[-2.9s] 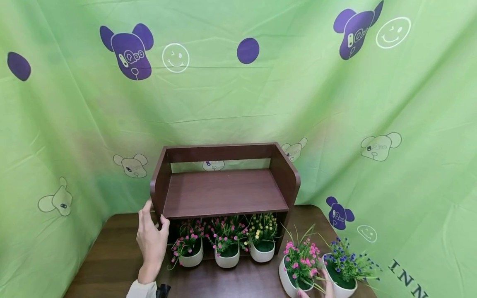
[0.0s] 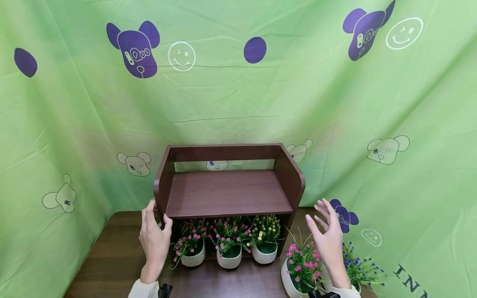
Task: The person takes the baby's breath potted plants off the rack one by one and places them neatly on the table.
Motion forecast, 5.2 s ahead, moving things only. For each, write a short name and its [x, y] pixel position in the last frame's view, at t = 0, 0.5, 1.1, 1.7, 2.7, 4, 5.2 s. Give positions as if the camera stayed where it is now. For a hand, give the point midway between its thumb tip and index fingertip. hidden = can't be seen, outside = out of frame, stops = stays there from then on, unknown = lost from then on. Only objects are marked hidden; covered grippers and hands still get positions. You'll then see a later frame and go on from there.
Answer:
left hand: [171, 209] [172, 208] [172, 208] [171, 208] [172, 207] [180, 215] [268, 262]
right hand: [328, 206] [328, 205] [322, 201] [310, 195] [310, 198] stops

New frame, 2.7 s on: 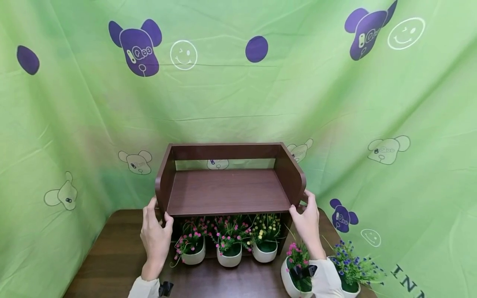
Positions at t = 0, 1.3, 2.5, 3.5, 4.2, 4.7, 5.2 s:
left hand: [173, 206] [181, 213] [268, 261] [276, 255] [277, 248] stops

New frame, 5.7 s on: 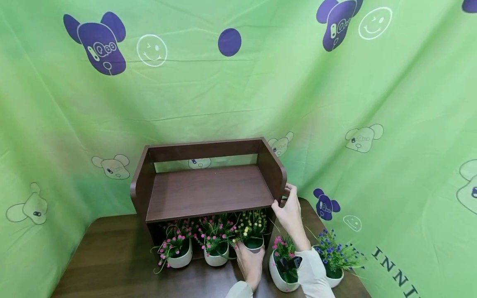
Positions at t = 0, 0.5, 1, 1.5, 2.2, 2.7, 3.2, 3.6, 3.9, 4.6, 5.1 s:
yellow baby's breath in white pot: [251, 234] [252, 237] [253, 243] [253, 251] [248, 266] [247, 271] stops
left hand: [265, 242] [265, 246] [267, 252] [265, 258] [259, 273] [259, 282] [257, 280] [256, 278] [257, 277] [246, 280] [233, 277]

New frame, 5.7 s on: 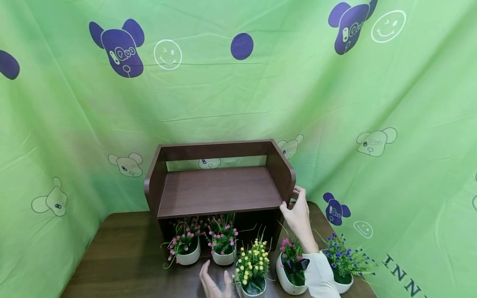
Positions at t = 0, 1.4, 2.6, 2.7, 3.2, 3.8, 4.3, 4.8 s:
bushy pink baby's breath in white pot: [224, 241] [223, 240] [221, 240] [220, 241] [220, 246] [217, 253] [214, 258] [211, 262]
left hand: [230, 266] [235, 250] [234, 250] [234, 251] [233, 255] [230, 262] [228, 268] [225, 271]

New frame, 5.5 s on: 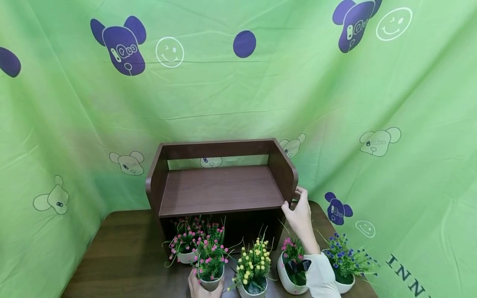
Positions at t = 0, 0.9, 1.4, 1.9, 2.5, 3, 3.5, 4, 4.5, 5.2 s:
left hand: [223, 272] [223, 270] [224, 271] [224, 272] [225, 269] [224, 271] [224, 270] [220, 278] [211, 276] [203, 271]

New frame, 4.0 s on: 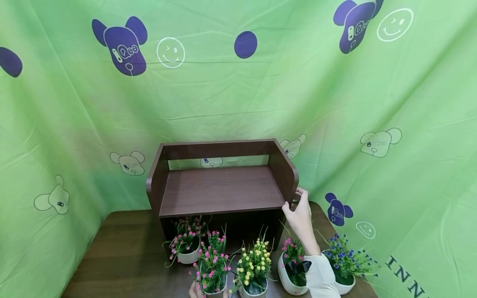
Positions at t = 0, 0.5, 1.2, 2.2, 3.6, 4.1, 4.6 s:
left hand: [220, 278] [211, 277] [203, 271] [193, 261] [199, 247] unknown

